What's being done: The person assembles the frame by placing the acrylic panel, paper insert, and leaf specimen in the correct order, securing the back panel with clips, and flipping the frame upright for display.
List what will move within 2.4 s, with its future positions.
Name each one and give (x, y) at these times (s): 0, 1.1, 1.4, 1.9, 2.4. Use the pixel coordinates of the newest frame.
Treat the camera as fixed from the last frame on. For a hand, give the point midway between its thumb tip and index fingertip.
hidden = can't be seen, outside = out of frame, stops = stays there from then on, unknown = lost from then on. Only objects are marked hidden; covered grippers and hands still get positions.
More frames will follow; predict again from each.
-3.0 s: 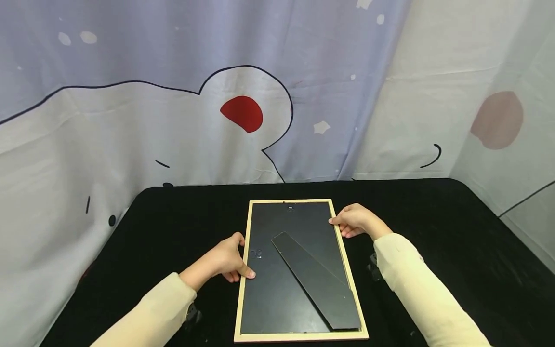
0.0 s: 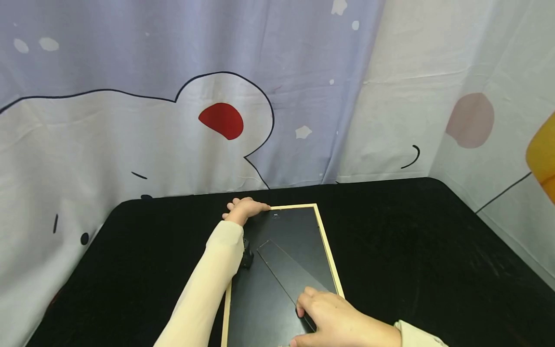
left hand: (259, 205) (269, 219) stops

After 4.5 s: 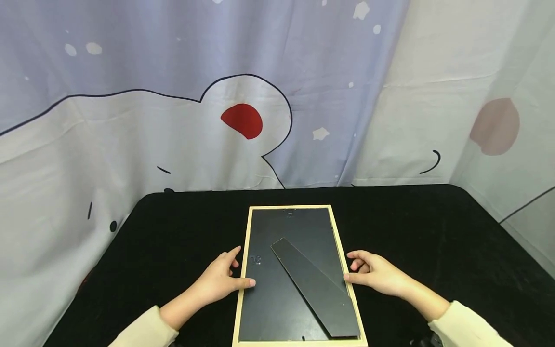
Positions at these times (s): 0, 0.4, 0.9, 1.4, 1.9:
wooden picture frame with leaf specimen: (294, 269) (294, 269) (294, 269) (295, 269) (294, 256)
left hand: (245, 262) (250, 272) (255, 276) (254, 274) (248, 260)
right hand: (342, 266) (338, 268) (335, 268) (337, 267) (336, 256)

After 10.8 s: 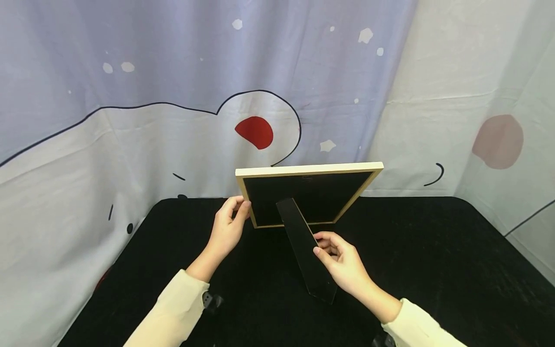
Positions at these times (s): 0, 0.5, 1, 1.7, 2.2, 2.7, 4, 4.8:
wooden picture frame with leaf specimen: (303, 199) (302, 198) (302, 198) (302, 198) (302, 198) (307, 200) (322, 214) (328, 218)
left hand: (248, 203) (247, 203) (247, 200) (251, 204) (251, 204) (253, 216) (275, 255) (299, 278)
right hand: (309, 243) (316, 234) (365, 186) (369, 168) (371, 166) (376, 162) (375, 154) (363, 149)

